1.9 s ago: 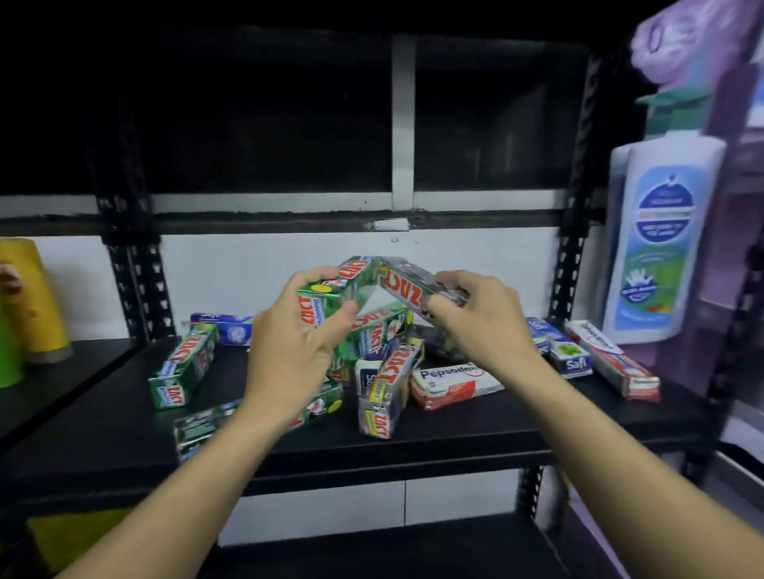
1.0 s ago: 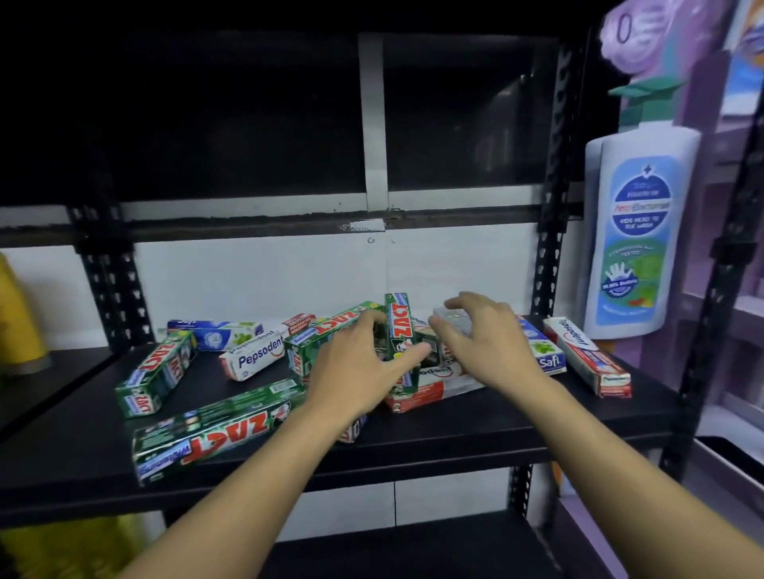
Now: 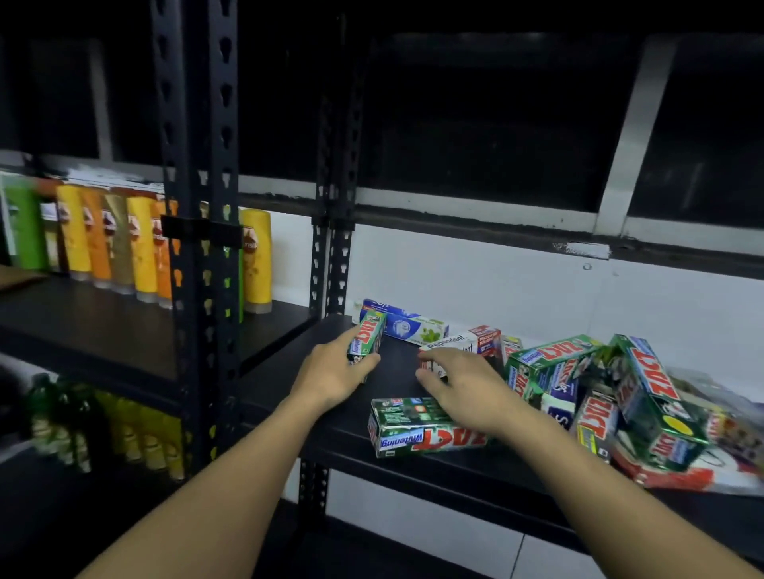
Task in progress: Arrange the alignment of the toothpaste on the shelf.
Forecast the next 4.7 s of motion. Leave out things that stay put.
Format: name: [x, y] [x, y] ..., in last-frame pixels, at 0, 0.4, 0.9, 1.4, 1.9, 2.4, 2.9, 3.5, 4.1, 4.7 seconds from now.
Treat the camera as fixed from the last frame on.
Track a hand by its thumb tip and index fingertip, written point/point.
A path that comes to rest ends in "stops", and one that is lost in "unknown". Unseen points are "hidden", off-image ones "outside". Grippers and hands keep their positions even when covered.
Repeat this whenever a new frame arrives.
green Zact Whitening toothpaste box: [366, 335] [360, 337] [359, 338] [360, 341] [365, 342] [514, 295] [672, 345] [639, 348] [635, 355] [632, 356]
white and red Pepsodent toothpaste box: [461, 346] [480, 338] [482, 335] [485, 359] stops
wide green Zact toothpaste pack: [432, 426] [432, 426] [432, 426] [458, 412] [470, 414] [490, 425] stops
left hand: [379, 352]/[362, 324] [362, 351]/[358, 330] [362, 351]/[358, 334] [366, 364]/[359, 335] [363, 361]/[363, 332] [504, 317]/[497, 276] [699, 364]/[660, 326] [660, 371]/[615, 334] [651, 396]/[614, 341] [651, 395]/[611, 341]
right hand: [417, 370]/[418, 354] [421, 356]/[418, 354] [472, 365]/[466, 355] [417, 421]/[419, 380] [436, 420]/[437, 376] [613, 402]/[606, 373] [744, 441]/[742, 401] outside outside outside

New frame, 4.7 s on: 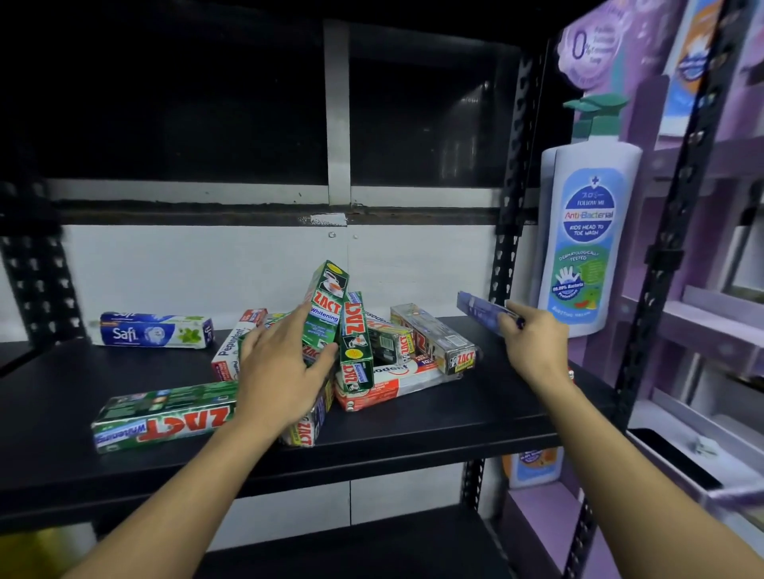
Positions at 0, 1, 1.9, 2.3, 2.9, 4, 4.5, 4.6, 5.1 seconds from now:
blue Safi toothpaste box: [492, 314] [86, 353] [141, 366] [143, 365] [144, 365] [144, 366] [127, 374] [113, 382] [48, 401]
blue Safi toothpaste box: hidden hidden hidden hidden [471, 333] [457, 320] [299, 272] [235, 298] [124, 375]
left hand: [335, 337]/[310, 299] [26, 316]/[4, 304] [106, 395]/[99, 375] [99, 384]/[103, 376] [103, 383]/[103, 378] [103, 385]/[103, 379] [86, 403]/[94, 378] [66, 409]/[77, 385] [12, 409]/[15, 415]
right hand: [510, 316]/[508, 314] [211, 336]/[206, 306] [477, 356]/[461, 349] [481, 355]/[465, 350] [481, 343]/[485, 332] [491, 317]/[493, 315] [341, 261]/[346, 253] [275, 276]/[280, 267] [105, 369]/[140, 353]

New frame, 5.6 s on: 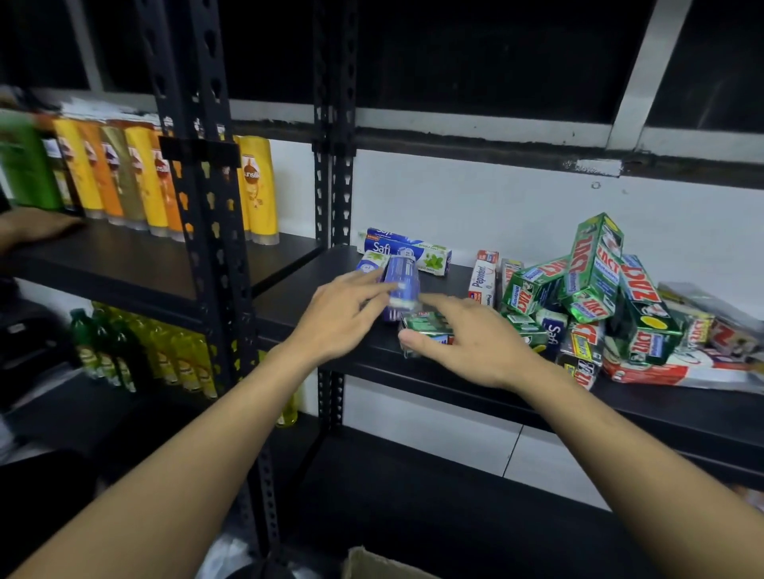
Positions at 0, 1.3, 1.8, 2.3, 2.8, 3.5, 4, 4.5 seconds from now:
blue Safi toothpaste box: [403, 251] [403, 251] [403, 251] [402, 250] [407, 251] [404, 255] [386, 252] [388, 251]
blue Safi toothpaste box: [370, 265] [352, 293] stops
blue Safi toothpaste box: [401, 286] [397, 288] [394, 292] [398, 303] stops
left hand: [387, 295]/[398, 281] [334, 260]/[337, 259] [330, 272]/[332, 266] [330, 267]/[333, 270] [330, 269]/[331, 275] [331, 270]/[332, 277] [326, 272]/[333, 280] [332, 271]/[336, 267]
right hand: [404, 334]/[417, 294] [402, 294]/[399, 282] [370, 285]/[362, 272] [412, 251]/[415, 242] [415, 250]/[422, 245] [428, 263]/[430, 250] [415, 256]/[414, 244] [413, 262]/[436, 249]

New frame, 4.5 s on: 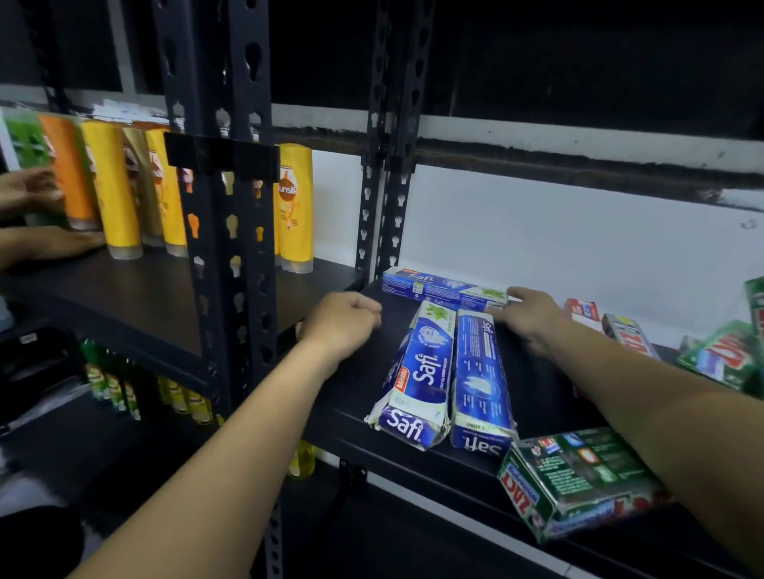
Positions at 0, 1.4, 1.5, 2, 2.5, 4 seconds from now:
blue Safi toothpaste box: [418, 374] [418, 374] [418, 374] [418, 374] [432, 373] [431, 311]
blue Safi toothpaste box: [480, 381] [480, 381] [480, 381] [477, 382] [503, 386] [539, 409]
left hand: [383, 321]/[387, 315] [372, 290]/[383, 269] [372, 290]/[382, 269] [410, 298]/[415, 288] [471, 439]/[424, 374] [377, 305]/[363, 287]
right hand: [483, 309]/[510, 293] [493, 308]/[499, 298] [494, 310]/[498, 300] [477, 347]/[457, 333] [473, 370]/[459, 340] [492, 324]/[510, 318]

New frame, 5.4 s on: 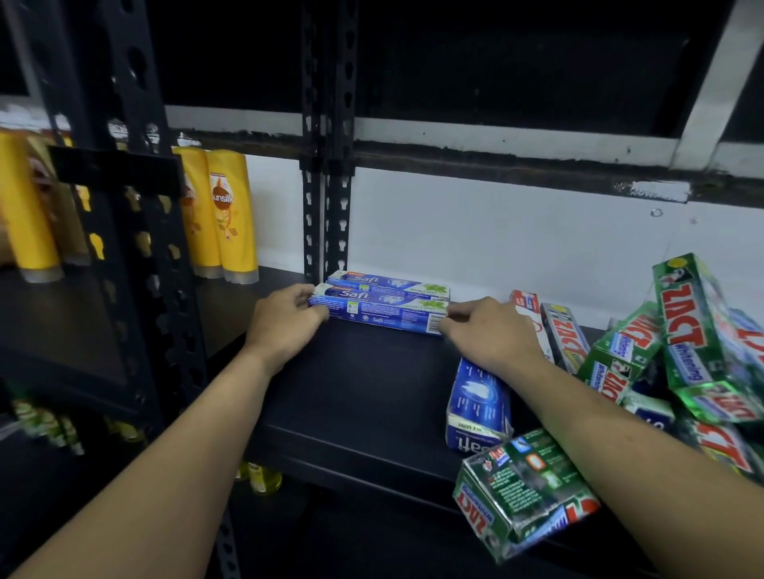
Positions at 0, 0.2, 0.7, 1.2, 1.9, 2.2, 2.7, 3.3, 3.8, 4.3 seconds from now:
wide green Zact toothpaste pack: [528, 491] [528, 491] [528, 491] [528, 491] [528, 491] [528, 491] [528, 491] [528, 491] [541, 495] [546, 497]
blue Safi toothpaste box: [479, 402] [479, 402] [479, 402] [479, 402] [479, 402] [479, 402] [479, 402] [479, 402] [491, 374] [424, 388]
left hand: [324, 311]/[321, 289] [321, 316]/[323, 287] [305, 300]/[308, 292] [316, 303]/[313, 289] [310, 301]/[305, 313] [318, 305]/[322, 306] [308, 301]/[315, 315] [323, 312]/[323, 297] [507, 415]/[489, 375] [402, 466]/[391, 393]
right hand: [444, 317]/[445, 310] [442, 317]/[441, 309] [444, 319]/[456, 321] [442, 321]/[450, 319] [445, 323]/[451, 324] [443, 322]/[449, 322] [445, 321]/[443, 316] [467, 327]/[454, 305] [550, 445]/[522, 426] [544, 442]/[526, 395]

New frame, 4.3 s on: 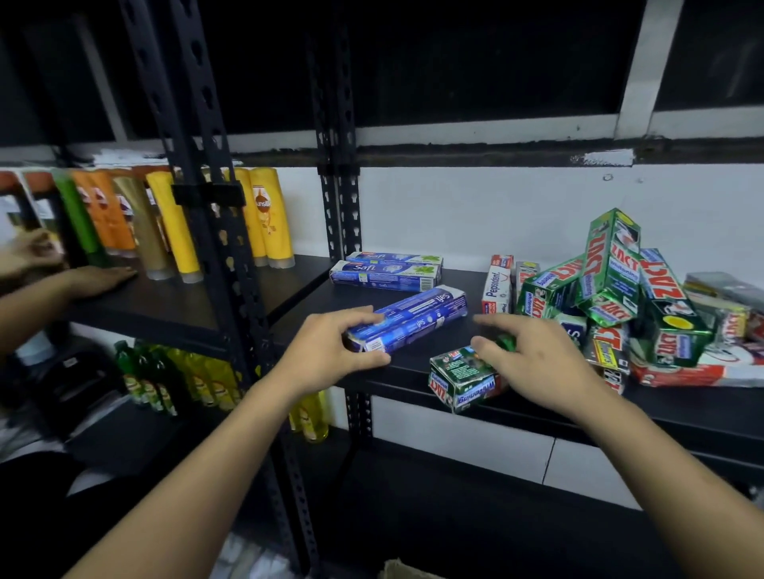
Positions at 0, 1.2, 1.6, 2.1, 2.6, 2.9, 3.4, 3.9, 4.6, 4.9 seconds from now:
blue Safi toothpaste box: [407, 319] [383, 326] [383, 325] [383, 326] [378, 324] [361, 328] [366, 335] [388, 311] [391, 302] [388, 302]
left hand: [389, 361]/[384, 322] [344, 346]/[337, 329] [344, 342]/[334, 334] [345, 339]/[341, 329] [335, 335]/[327, 328] [314, 330]/[311, 338] [341, 378]/[355, 362] [338, 325]/[350, 305] [348, 293]/[344, 280] [347, 294]/[341, 278]
right hand: [475, 337]/[471, 315] [426, 316]/[418, 290] [427, 319]/[416, 290] [426, 320]/[416, 291] [424, 315]/[418, 286] [406, 321]/[399, 313] [371, 371]/[369, 339] [433, 338]/[422, 300] [435, 318]/[429, 294] [434, 324]/[430, 292]

